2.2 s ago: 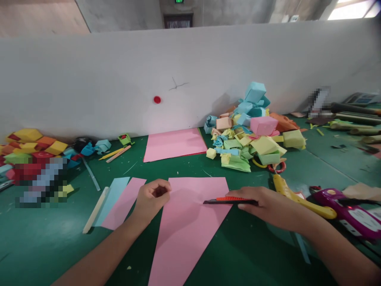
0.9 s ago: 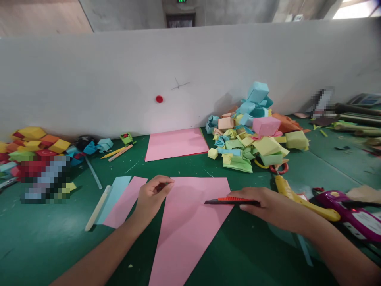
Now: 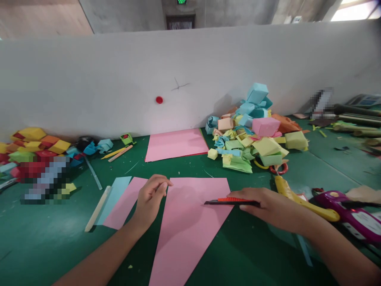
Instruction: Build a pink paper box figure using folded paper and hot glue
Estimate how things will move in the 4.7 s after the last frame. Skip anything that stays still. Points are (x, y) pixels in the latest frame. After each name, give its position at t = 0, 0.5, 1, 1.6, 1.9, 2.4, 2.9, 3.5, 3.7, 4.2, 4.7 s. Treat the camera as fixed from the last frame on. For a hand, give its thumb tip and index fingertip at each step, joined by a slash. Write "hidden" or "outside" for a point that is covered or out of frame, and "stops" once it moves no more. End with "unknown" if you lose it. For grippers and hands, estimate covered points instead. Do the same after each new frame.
orange utility knife: (233, 202) (233, 201) (233, 202) (234, 202) (234, 202) (234, 202) (237, 201) (239, 201) (239, 201) (243, 200) (244, 199)
left hand: (165, 183)/(171, 188) (201, 233)/(211, 233) (189, 210)/(193, 214) (167, 181)/(162, 180) (166, 180)/(163, 182) (196, 225)/(206, 222) (195, 230)/(212, 222) (194, 228)/(213, 218) stops
right hand: (240, 206)/(226, 196) (240, 205)/(226, 195) (240, 205)/(225, 197) (241, 206)/(227, 196) (242, 206)/(228, 196) (241, 206)/(227, 196) (243, 205)/(229, 196) (247, 205)/(231, 196) (247, 204)/(232, 195) (250, 203)/(236, 195) (252, 202)/(237, 194)

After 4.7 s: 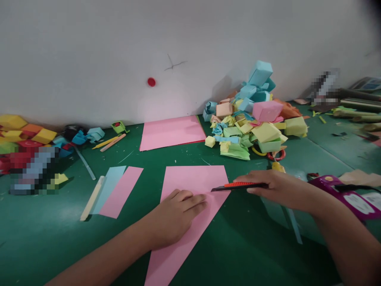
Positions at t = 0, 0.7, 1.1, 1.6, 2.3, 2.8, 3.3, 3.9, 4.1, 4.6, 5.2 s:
orange utility knife: (240, 186) (246, 185) (251, 185) (257, 184) (270, 183) (241, 164) (217, 174) (228, 168) stops
folded pink paper sheet: (186, 236) (186, 236) (186, 236) (186, 236) (186, 236) (184, 226) (183, 228) (184, 229) (181, 222) (178, 234) (176, 236)
pink paper strip: hidden hidden hidden hidden hidden hidden hidden hidden hidden (188, 187) (197, 177)
left hand: (189, 216)/(208, 205) (189, 215)/(207, 205) (189, 215)/(207, 205) (190, 215)/(209, 206) (189, 215)/(209, 206) (185, 216)/(202, 210) (185, 216)/(200, 212) (188, 217)/(199, 214) (202, 238)/(207, 218) (202, 247)/(219, 229) (203, 249)/(222, 228)
right hand: (247, 188)/(233, 181) (252, 188)/(239, 182) (257, 187)/(242, 182) (261, 187)/(249, 182) (273, 186)/(259, 179) (251, 170)/(239, 159) (236, 180)/(214, 168) (218, 194)/(206, 184) (211, 192)/(197, 185) (200, 197)/(184, 186) (208, 185)/(195, 174)

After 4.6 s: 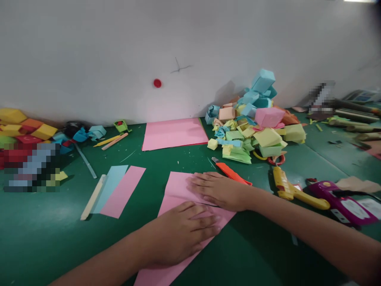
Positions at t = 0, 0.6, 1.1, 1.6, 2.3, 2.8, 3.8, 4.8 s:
folded pink paper sheet: (182, 234) (180, 236) (191, 237) stops
pink paper strip: (192, 188) (201, 178) (206, 176) stops
left hand: (206, 248)/(222, 231) (207, 250)/(226, 229) (183, 211)/(201, 183) (193, 227)/(207, 190) (185, 225)/(206, 194) (202, 244)/(214, 199) (204, 258)/(206, 194) (206, 254)/(205, 194)
right hand: (203, 199)/(187, 186) (211, 187)/(198, 175) (217, 193)/(212, 192) (219, 191)/(216, 200) (222, 197)/(219, 197) (217, 199)/(217, 198) (228, 203)/(223, 201) (221, 198)/(220, 205)

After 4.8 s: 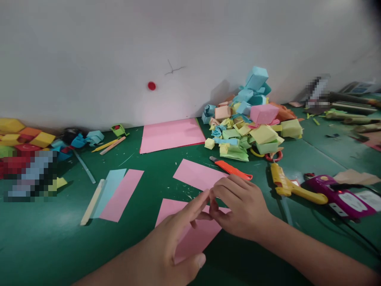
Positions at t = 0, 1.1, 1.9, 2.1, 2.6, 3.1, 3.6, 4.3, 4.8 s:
left hand: (203, 254)/(201, 194) (204, 250)/(201, 192) (203, 249)/(200, 191) (201, 250)/(200, 190) (200, 244)/(198, 188) (202, 242)/(194, 185) (203, 244)/(196, 187) (204, 248)/(196, 188) (200, 242)/(196, 187)
right hand: (218, 198)/(216, 205) (218, 199)/(214, 202) (217, 198)/(214, 203) (218, 197)/(215, 203) (217, 196)/(214, 200) (214, 199)/(210, 201) (212, 199)/(209, 202) (213, 198)/(210, 203) (215, 198)/(212, 204)

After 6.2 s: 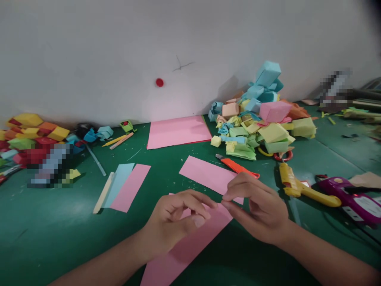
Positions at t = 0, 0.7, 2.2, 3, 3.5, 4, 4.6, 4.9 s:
left hand: (207, 220)/(213, 221) (215, 216)/(206, 213) (204, 204)/(206, 205) (208, 204)/(208, 208) (212, 207)/(209, 211) (211, 206)/(208, 208) (210, 206)/(208, 206) (192, 193)/(190, 198)
right hand: (227, 197)/(226, 201) (225, 218)/(216, 221) (224, 213)/(224, 222) (212, 213)/(212, 220) (213, 218)/(214, 224) (217, 212)/(218, 224) (221, 204)/(218, 213) (234, 183)/(231, 185)

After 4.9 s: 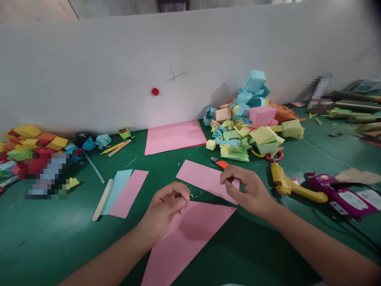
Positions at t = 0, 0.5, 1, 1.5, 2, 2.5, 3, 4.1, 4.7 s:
folded pink paper sheet: (182, 237) (182, 237) (179, 231) (183, 227) (182, 221) (195, 209) (195, 208) (193, 198) (195, 201)
left hand: (187, 196)/(185, 201) (157, 184)/(158, 185) (180, 203)/(184, 207) (183, 214)/(183, 186) (167, 188)/(170, 200) (178, 204)/(179, 180) (182, 200)/(173, 210) (173, 188)/(172, 172) (163, 182)/(170, 185)
right hand: (227, 184)/(224, 186) (222, 207)/(214, 214) (208, 214)/(196, 206) (212, 217)/(198, 194) (218, 195)/(214, 201) (227, 174)/(217, 178) (222, 174)/(214, 181) (219, 188)/(207, 172) (223, 174)/(215, 178)

